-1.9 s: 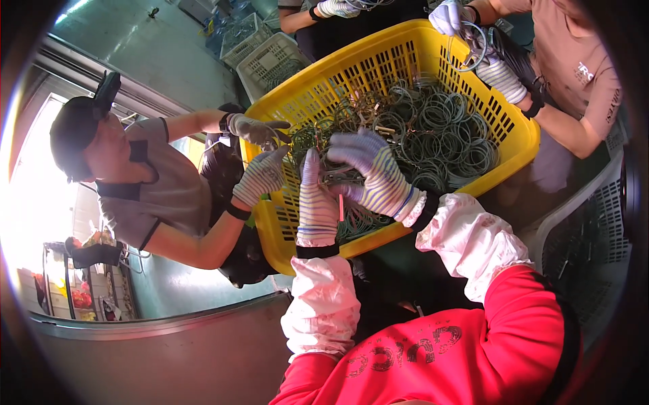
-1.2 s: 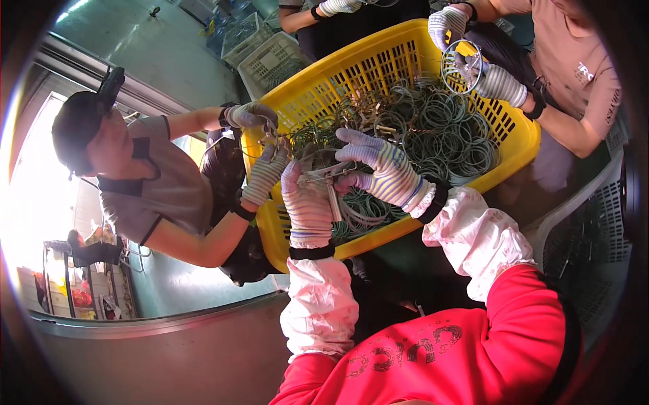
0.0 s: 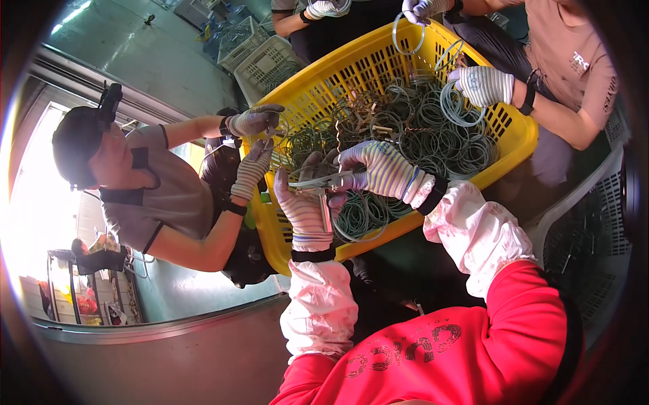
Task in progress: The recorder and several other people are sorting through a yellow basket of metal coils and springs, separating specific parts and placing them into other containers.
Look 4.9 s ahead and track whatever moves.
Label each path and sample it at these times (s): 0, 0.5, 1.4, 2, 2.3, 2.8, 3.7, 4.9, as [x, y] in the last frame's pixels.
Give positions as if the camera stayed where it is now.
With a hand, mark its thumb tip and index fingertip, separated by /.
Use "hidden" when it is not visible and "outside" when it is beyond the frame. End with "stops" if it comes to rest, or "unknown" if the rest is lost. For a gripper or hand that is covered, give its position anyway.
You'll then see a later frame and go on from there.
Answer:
metal ring-holder rack with handle: [319, 183] [331, 175] [320, 175] [304, 174] [298, 167] [326, 167] [343, 178] [323, 171]
gray metal ring: hidden hidden hidden hidden [343, 200] [367, 127] [361, 139] [321, 159]
left hand: [277, 171]/[317, 153] [289, 162]/[319, 147] [284, 168]/[319, 149] [260, 173]/[293, 147] [256, 180]/[275, 158] [286, 165]/[296, 141] [355, 181]/[332, 150] [284, 164]/[311, 156]
right hand: [339, 191]/[344, 170] [345, 166]/[348, 157] [340, 165]/[343, 160] [344, 181]/[349, 173] [339, 210]/[341, 198] [389, 103]/[377, 114] [377, 127]/[354, 128] [343, 189]/[334, 144]

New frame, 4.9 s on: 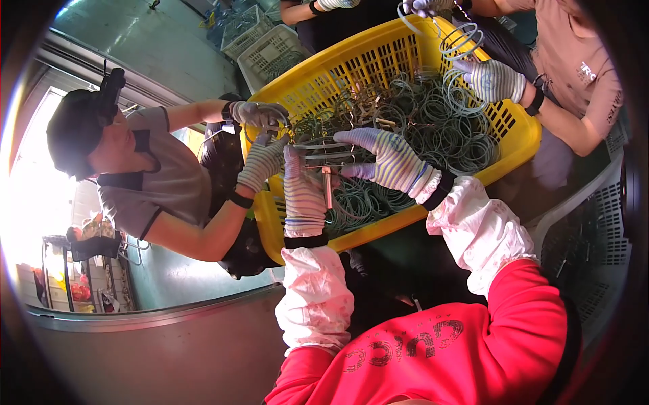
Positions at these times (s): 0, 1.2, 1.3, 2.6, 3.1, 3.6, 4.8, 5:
metal ring-holder rack with handle: [326, 159] [292, 153] [291, 154] [347, 165] [348, 166] [352, 167] [295, 150] [297, 153]
gray metal ring: hidden [339, 184] [338, 184] [364, 131] [364, 135] [355, 157] hidden hidden
gray metal ring: hidden hidden hidden hidden hidden hidden [340, 184] [350, 125]
left hand: [286, 150]/[314, 144] [249, 167]/[276, 139] [249, 167]/[275, 140] [349, 174]/[332, 140] [353, 172]/[336, 139] [356, 176]/[334, 136] [256, 162]/[281, 137] [258, 165]/[285, 135]
right hand: [345, 178]/[338, 132] [348, 205]/[347, 183] [349, 207]/[348, 186] [389, 114]/[368, 121] [387, 139]/[363, 126] [369, 161]/[343, 149] [349, 196]/[345, 185] [364, 132]/[368, 127]

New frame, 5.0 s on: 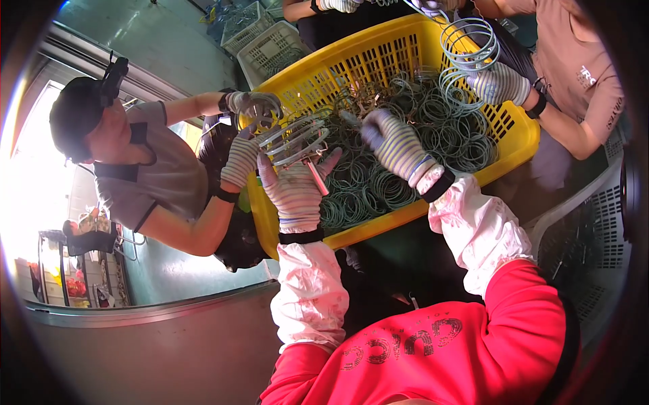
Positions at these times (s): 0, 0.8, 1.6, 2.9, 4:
metal ring-holder rack with handle: [298, 146] [363, 154] [363, 154] [355, 150] [311, 126]
gray metal ring: [352, 120] [387, 112] [374, 146] [358, 135] hidden
left hand: [259, 157]/[287, 128] [380, 182]/[350, 127] [377, 181]/[351, 132] [340, 164]/[324, 125] [288, 132]/[282, 116]
right hand: [366, 128]/[370, 123] [384, 110]/[373, 114] [372, 131]/[369, 131] [374, 125]/[368, 136] [399, 159]/[392, 155]

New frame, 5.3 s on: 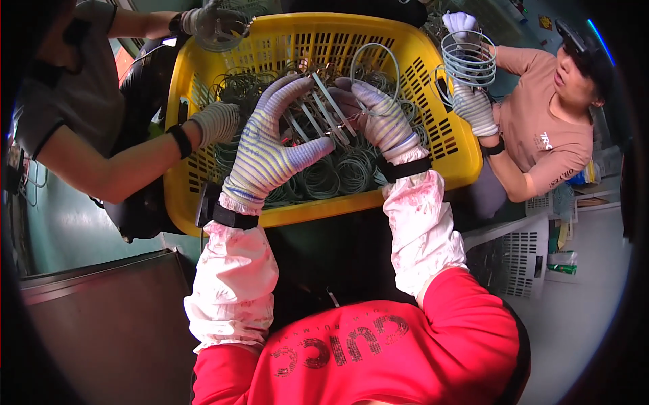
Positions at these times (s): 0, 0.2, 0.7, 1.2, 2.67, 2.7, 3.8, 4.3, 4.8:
metal ring-holder rack with handle: [317, 113] [320, 114] [322, 116] [325, 123] [316, 108] [316, 107] [318, 113] [303, 99] [311, 109]
gray metal ring: [374, 73] [371, 77] [365, 86] [349, 104] [338, 89] [338, 88] [340, 102] [310, 74] [323, 86]
left hand: [330, 148]/[307, 85] [331, 152]/[312, 86] [331, 155]/[315, 88] [334, 157]/[321, 94] [318, 138]/[298, 81] [318, 138]/[298, 81] [320, 140]/[303, 88] [260, 93]/[285, 82] [262, 97]/[292, 90]
right hand: [359, 84]/[340, 82] [356, 86]/[340, 82] [347, 92]/[333, 82] [338, 102]/[325, 92] [363, 124]/[345, 111] [361, 124]/[345, 110] [359, 111]/[343, 117] [358, 96]/[346, 79] [364, 113]/[349, 114]

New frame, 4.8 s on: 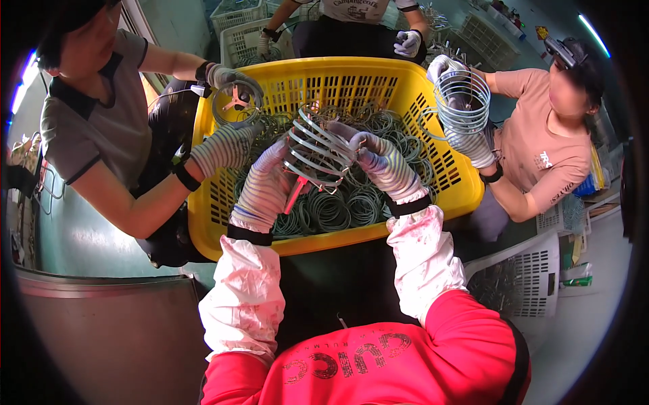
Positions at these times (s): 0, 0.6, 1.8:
metal ring-holder rack with handle: [318, 152] [321, 158] [315, 132]
gray metal ring: [329, 132] [332, 137] [318, 111]
left hand: [277, 142]/[302, 135] [281, 146]/[306, 139] [292, 152]/[277, 116]
right hand: [364, 154]/[351, 155] [372, 154]/[355, 153] [297, 194]/[289, 172]

